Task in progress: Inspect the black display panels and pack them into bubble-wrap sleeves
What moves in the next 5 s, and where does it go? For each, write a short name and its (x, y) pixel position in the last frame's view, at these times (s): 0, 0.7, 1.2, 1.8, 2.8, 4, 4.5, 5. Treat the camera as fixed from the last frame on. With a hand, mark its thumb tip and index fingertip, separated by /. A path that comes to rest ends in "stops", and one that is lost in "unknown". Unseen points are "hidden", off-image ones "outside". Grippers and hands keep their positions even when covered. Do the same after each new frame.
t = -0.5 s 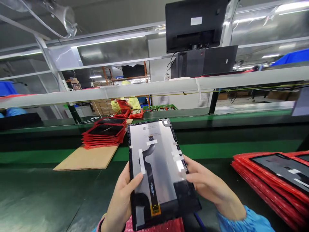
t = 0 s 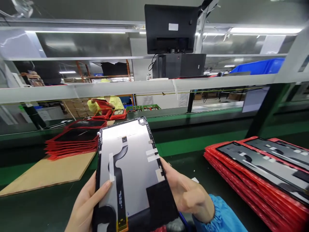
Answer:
black display panel with silver back: (131, 171) (131, 171) (131, 171) (130, 173) (123, 172) (123, 171) (133, 166) (131, 170)
left hand: (115, 176)/(108, 160) (114, 175)/(107, 164) (115, 175)/(110, 161) (113, 174)/(110, 159) (108, 178)/(101, 161) (109, 202)/(82, 175) (88, 178)/(67, 160) unknown
right hand: (184, 213)/(146, 156) (182, 223)/(147, 157) (180, 221)/(149, 156) (180, 221)/(146, 158) (148, 208)/(156, 149) (154, 196)/(150, 164) (156, 202)/(152, 157) (157, 203)/(152, 158)

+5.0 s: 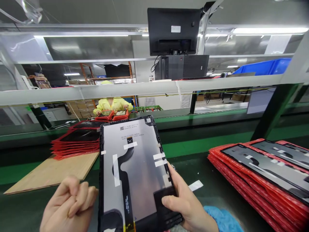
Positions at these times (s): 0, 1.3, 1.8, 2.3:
black display panel with silver back: (136, 171) (131, 157) (149, 179) (160, 172)
clear protective film: hidden hidden (146, 172) (136, 156)
right hand: (163, 205)/(156, 159) (167, 166)/(156, 150) (178, 183)/(153, 171) (195, 183)/(165, 169)

